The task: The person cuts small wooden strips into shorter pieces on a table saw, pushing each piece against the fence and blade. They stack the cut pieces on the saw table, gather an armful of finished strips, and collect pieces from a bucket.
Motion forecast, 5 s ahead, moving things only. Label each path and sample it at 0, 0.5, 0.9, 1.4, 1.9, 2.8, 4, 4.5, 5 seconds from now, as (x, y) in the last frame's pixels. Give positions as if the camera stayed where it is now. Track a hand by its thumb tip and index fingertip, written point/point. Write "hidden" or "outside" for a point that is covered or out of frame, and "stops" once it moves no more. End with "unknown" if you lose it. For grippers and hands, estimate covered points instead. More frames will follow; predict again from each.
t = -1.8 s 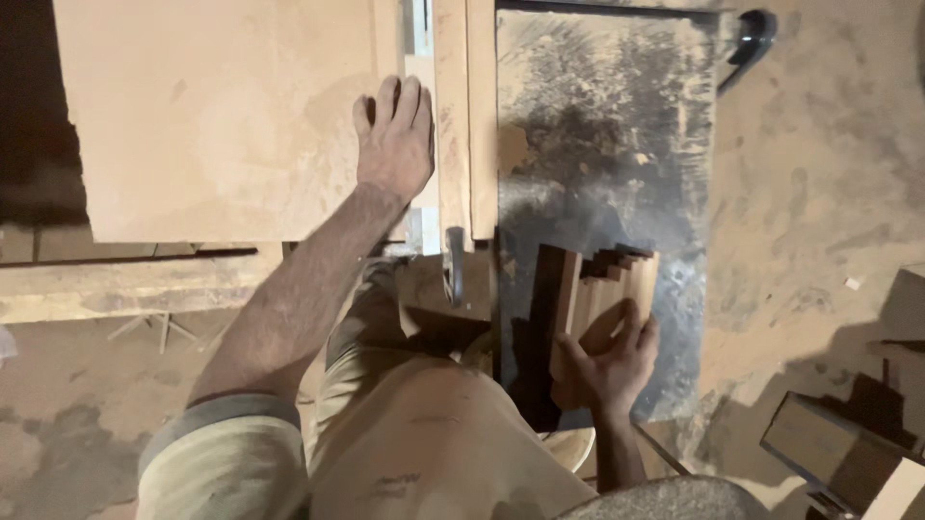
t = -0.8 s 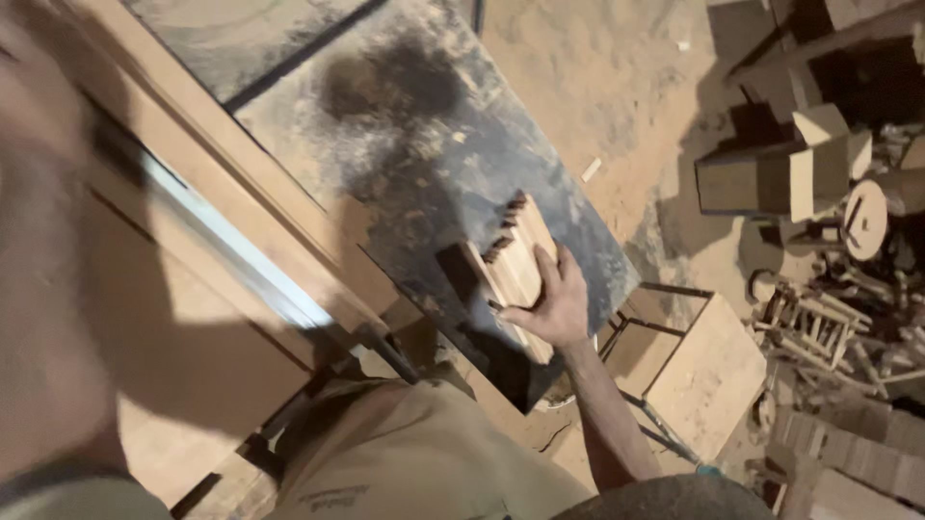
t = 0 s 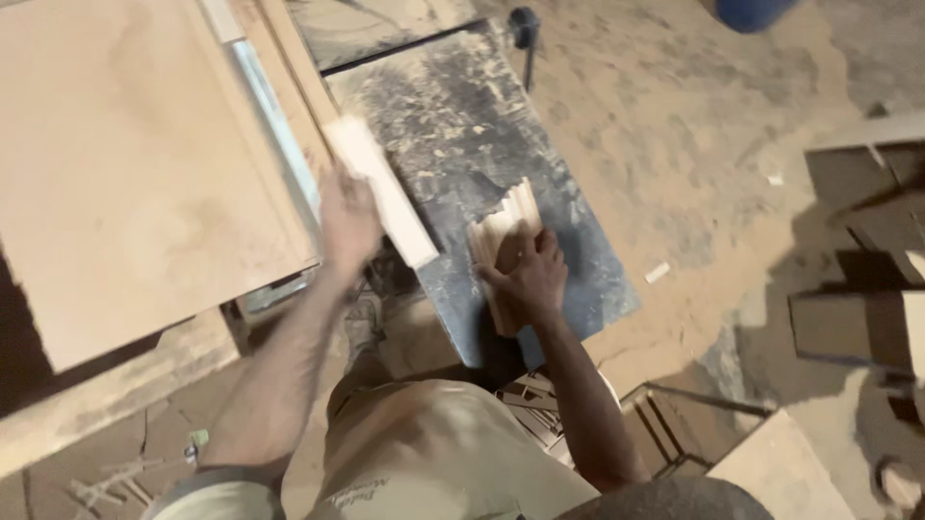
stack of wooden strips: (509, 257) (516, 250) (522, 253) (525, 259) (511, 256) (508, 238) (518, 247) (511, 241) (498, 227)
pale wooden strip: (383, 191) (311, 203) (298, 176) (254, 79) (239, 60) (207, 19) (207, 19) hidden hidden
pale wooden strip: hidden hidden hidden hidden hidden (281, 184) (268, 111) outside outside
left hand: (359, 186)/(347, 170) (315, 203)/(308, 189) (310, 191)/(297, 162) (263, 102)/(250, 74) (288, 54)/(281, 44) (268, 170)/(252, 154) (282, 124)/(270, 103) outside (486, 257)/(462, 257)
right hand: (477, 271)/(527, 223) (486, 262)/(525, 213) (499, 278)/(534, 226) (499, 288)/(541, 238) (483, 281)/(532, 232) (485, 262)/(517, 210) (501, 288)/(527, 228) (484, 280)/(526, 229) (478, 279)/(513, 217)

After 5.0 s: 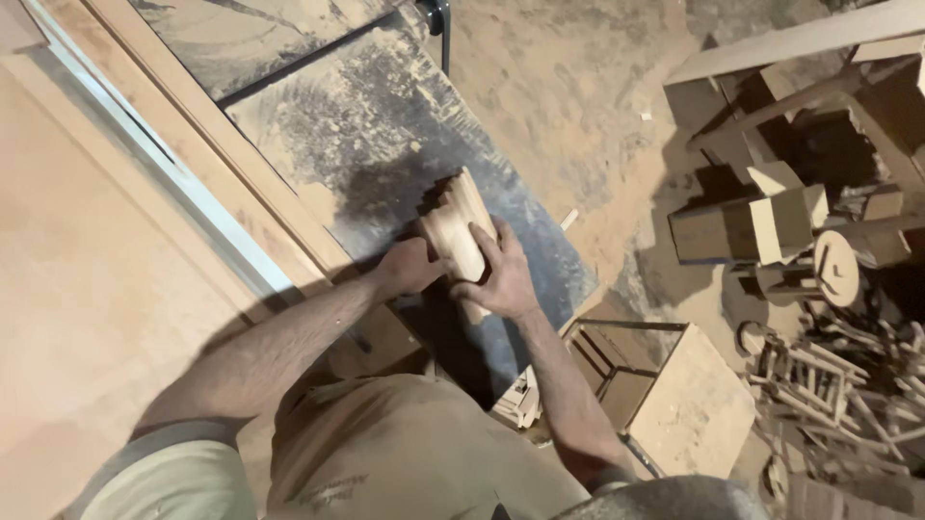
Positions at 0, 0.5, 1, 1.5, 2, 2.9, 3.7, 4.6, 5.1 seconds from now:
stack of wooden strips: (462, 238) (454, 230) (454, 225) (465, 231) (471, 237) (453, 218) (452, 222) (461, 222) (462, 236)
pale wooden strip: (437, 248) (405, 234) (248, 244) (234, 231) (129, 119) outside outside hidden hidden
reddish-brown wooden strip: hidden hidden hidden hidden hidden (430, 240) (276, 232) (210, 202) (108, 104)
left hand: (450, 265)/(422, 268) (394, 230)/(388, 215) (236, 239)/(215, 223) (239, 233)/(212, 205) (133, 126)/(100, 93) (446, 238)/(421, 248) (274, 229)/(228, 201) (217, 207)/(184, 177) (91, 96)/(74, 73)
right hand: (453, 293)/(475, 226) (443, 287)/(461, 231) (441, 266)/(460, 219) (455, 282)/(470, 234) (463, 293)/(481, 243) (444, 272)/(466, 222) (441, 270)/(464, 228) (457, 276)/(472, 237) (458, 292)/(474, 252)

